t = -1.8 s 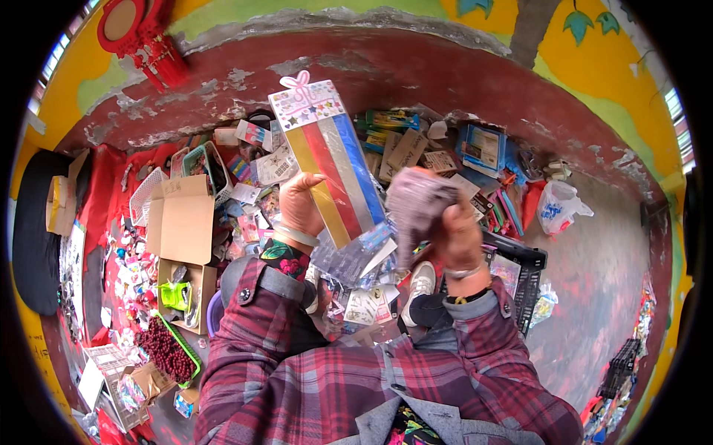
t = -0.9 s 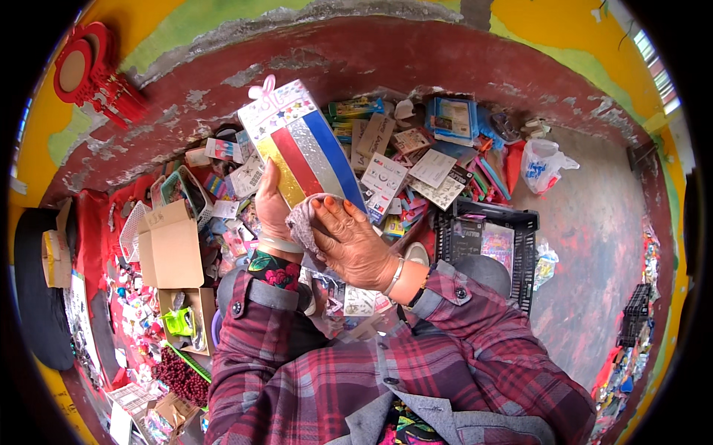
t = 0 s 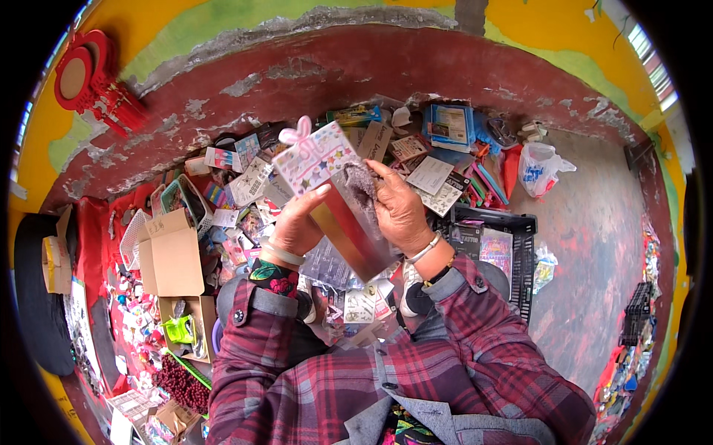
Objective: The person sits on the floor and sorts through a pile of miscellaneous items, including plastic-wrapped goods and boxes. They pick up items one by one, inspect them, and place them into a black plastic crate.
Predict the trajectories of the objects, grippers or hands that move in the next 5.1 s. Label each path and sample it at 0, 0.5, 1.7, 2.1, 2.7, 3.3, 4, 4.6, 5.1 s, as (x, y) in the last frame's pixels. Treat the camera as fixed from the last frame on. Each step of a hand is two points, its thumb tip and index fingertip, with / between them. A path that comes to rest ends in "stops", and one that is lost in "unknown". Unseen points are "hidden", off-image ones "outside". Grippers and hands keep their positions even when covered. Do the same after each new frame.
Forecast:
pack of colored foil strips with butterfly header: (338, 200) (351, 215) (356, 225) (344, 209) (330, 208) (330, 209) (291, 187) (294, 190) (321, 195)
gray-purple wiping cloth: (362, 189) (365, 168) (372, 174) (361, 177) (359, 190) (358, 215) (354, 194) (309, 253) (321, 203)
left hand: (319, 187)/(338, 172) (338, 202)/(344, 173) (337, 221)/(351, 186) (310, 178)/(339, 167) (288, 177)/(319, 166) (290, 176)/(303, 162) (223, 166)/(233, 160) (254, 172)/(262, 154) (300, 194)/(316, 165)
right hand: (377, 192)/(364, 173) (371, 180)/(370, 149) (373, 176)/(373, 170) (367, 188)/(362, 165) (357, 184)/(350, 175) (345, 207)/(341, 197) (355, 216)/(359, 206) (335, 268)/(320, 251) (338, 226)/(333, 184)

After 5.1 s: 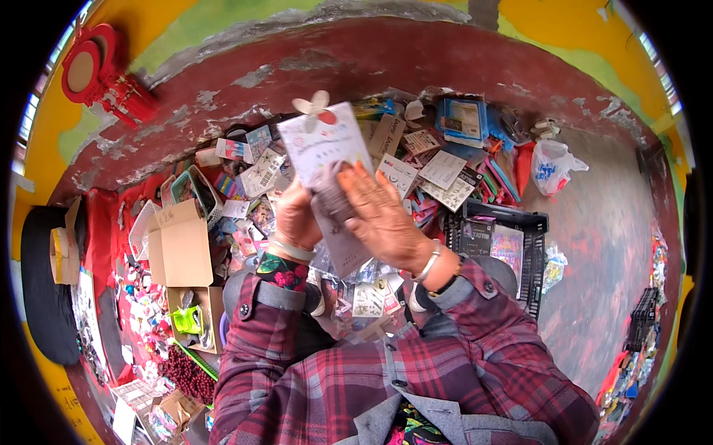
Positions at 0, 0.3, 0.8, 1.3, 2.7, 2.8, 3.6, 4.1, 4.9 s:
pack of colored foil strips with butterfly header: (332, 187) (361, 212) (373, 224) (336, 188) (335, 163) (329, 163) (334, 167) (357, 173) (487, 260)
gray-purple wiping cloth: (332, 195) (340, 178) (342, 167) (352, 173) (341, 177) (337, 182) (377, 175) (393, 187) (421, 211)
left hand: (311, 185)/(328, 157) (330, 204)/(359, 179) (370, 233)/(381, 210) (319, 194)/(332, 155) (323, 189)/(345, 177) (316, 185)/(339, 172) (303, 192)/(335, 168) (330, 189)/(343, 187) (411, 261)/(437, 218)
right hand: (349, 219)/(344, 175) (352, 196)/(353, 153) (357, 185)/(352, 154) (355, 204)/(359, 166) (362, 190)/(347, 164) (357, 197)/(341, 171) (386, 169)/(378, 149) (385, 161)/(360, 168) (529, 244)/(519, 246)

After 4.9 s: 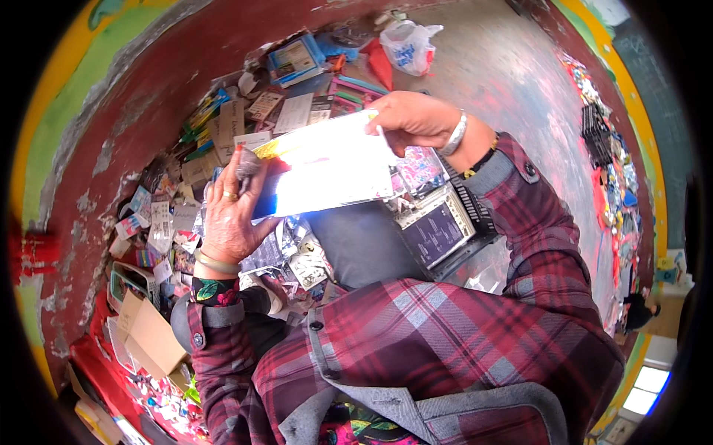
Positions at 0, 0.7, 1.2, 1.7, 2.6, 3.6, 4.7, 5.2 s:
pack of colored foil strips with butterfly header: (323, 167) (436, 164) (410, 156) (414, 155) (420, 141) hidden hidden hidden
gray-purple wiping cloth: (247, 167) (201, 252) (196, 270) (200, 262) (197, 258) (188, 289) (201, 275) (197, 281)
white sticker pack with blue header: (253, 145) (253, 145) (253, 145) (253, 145) (253, 145) (252, 155) (132, 203) (146, 208)
left hand: (274, 215)/(264, 163) (185, 243)/(176, 215) (180, 256)/(170, 237) (184, 256)/(176, 239) (171, 253)/(174, 242) (158, 270)/(179, 282) (173, 245)/(177, 233) (173, 251)/(176, 237)
right hand: (371, 121)/(365, 131) (452, 175)/(448, 167) (429, 171)/(426, 170) (434, 170)/(431, 168) (378, 137)/(377, 138) (275, 131)/(276, 129) (197, 120)/(194, 130) (219, 134)/(210, 138)

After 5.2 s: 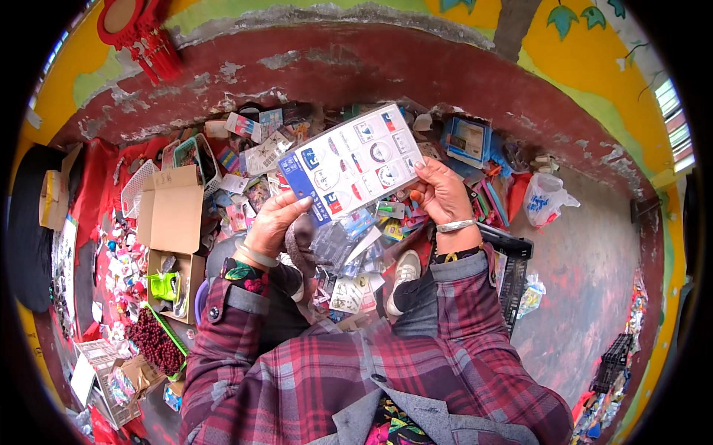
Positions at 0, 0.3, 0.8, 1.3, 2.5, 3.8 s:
gray-purple wiping cloth: (299, 239) (298, 243) hidden hidden (320, 218) (354, 181)
white sticker pack with blue header: (353, 165) (346, 165) (334, 210) (331, 215) (302, 140) (347, 203)
left hand: (304, 200)/(314, 192) (304, 201)/(315, 193) (298, 200)/(296, 170) (296, 199)/(290, 162) (281, 169)/(292, 165) (357, 224)/(360, 186)
right hand: (420, 164)/(409, 158) (419, 163)/(408, 156) (406, 185)/(403, 181) (404, 190)/(399, 182) (349, 206)/(347, 188) (360, 177)/(362, 159)

